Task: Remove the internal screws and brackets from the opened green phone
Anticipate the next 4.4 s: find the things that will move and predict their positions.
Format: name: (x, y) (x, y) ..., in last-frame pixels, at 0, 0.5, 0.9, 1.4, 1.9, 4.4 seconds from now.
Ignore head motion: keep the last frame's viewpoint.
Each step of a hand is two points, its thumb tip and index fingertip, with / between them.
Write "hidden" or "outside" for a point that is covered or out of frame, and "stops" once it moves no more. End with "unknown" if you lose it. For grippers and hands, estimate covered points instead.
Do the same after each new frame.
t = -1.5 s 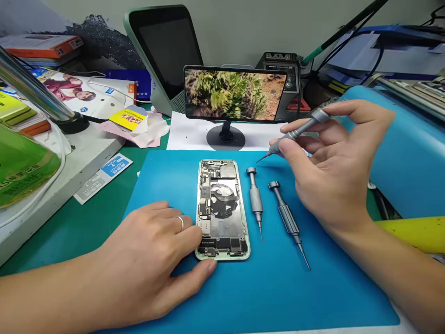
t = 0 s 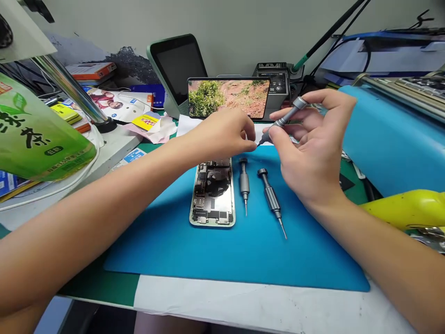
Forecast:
light silver precision screwdriver: (244, 184) (244, 184) (244, 184) (244, 184) (248, 184) (256, 181)
left hand: (251, 146)/(249, 147) (251, 150)/(253, 152) (247, 151)/(249, 154) (248, 149)/(249, 153) (239, 171)/(249, 164) (221, 221)/(219, 214)

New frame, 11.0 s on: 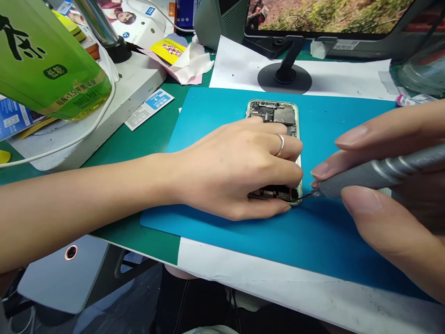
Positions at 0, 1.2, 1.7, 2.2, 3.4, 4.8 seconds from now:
left hand: (285, 201)/(282, 196) (286, 201)/(285, 198) (287, 202)/(283, 197) (308, 204)/(291, 192) (341, 113)/(337, 120) (297, 135)/(285, 112)

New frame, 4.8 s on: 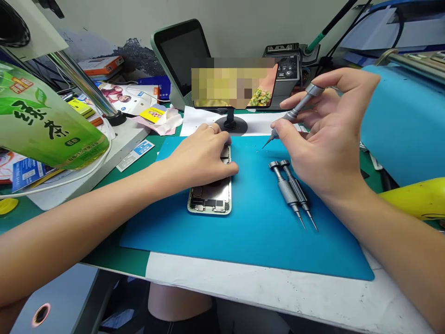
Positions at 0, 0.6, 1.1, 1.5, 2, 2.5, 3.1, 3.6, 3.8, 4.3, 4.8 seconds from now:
grey precision screwdriver with ringed grip: (293, 113) (266, 129) (192, 155) (200, 170) (197, 170) (193, 170) (172, 170) (181, 166) (191, 163) (203, 158) (301, 93)
left hand: (232, 163)/(228, 147) (200, 176)/(215, 140) (193, 214)/(224, 157) (192, 217)/(224, 175) (197, 215)/(216, 140) (191, 185)/(195, 158) (181, 177)/(164, 178) (182, 177)/(167, 180) (181, 181)/(172, 183) (193, 188)/(192, 194) (233, 141)/(234, 143)
right hand: (273, 127)/(308, 94) (251, 144)/(268, 110) (196, 167)/(169, 145) (191, 183)/(192, 187) unknown

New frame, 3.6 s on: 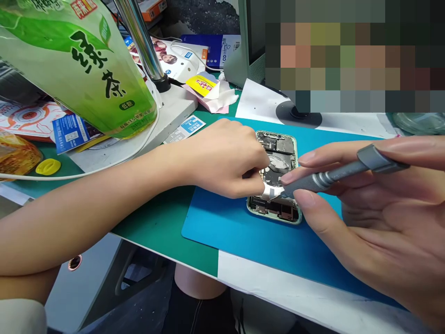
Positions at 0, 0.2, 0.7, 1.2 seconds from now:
grey precision screwdriver with ringed grip: (330, 176) (336, 173) (397, 177) outside
left hand: (259, 175)/(237, 176) (262, 181)/(243, 180) (284, 195)/(274, 199) (323, 139)/(318, 141)
right hand: (304, 209)/(397, 151) (300, 186)/(359, 147) (338, 180)/(384, 157) unknown

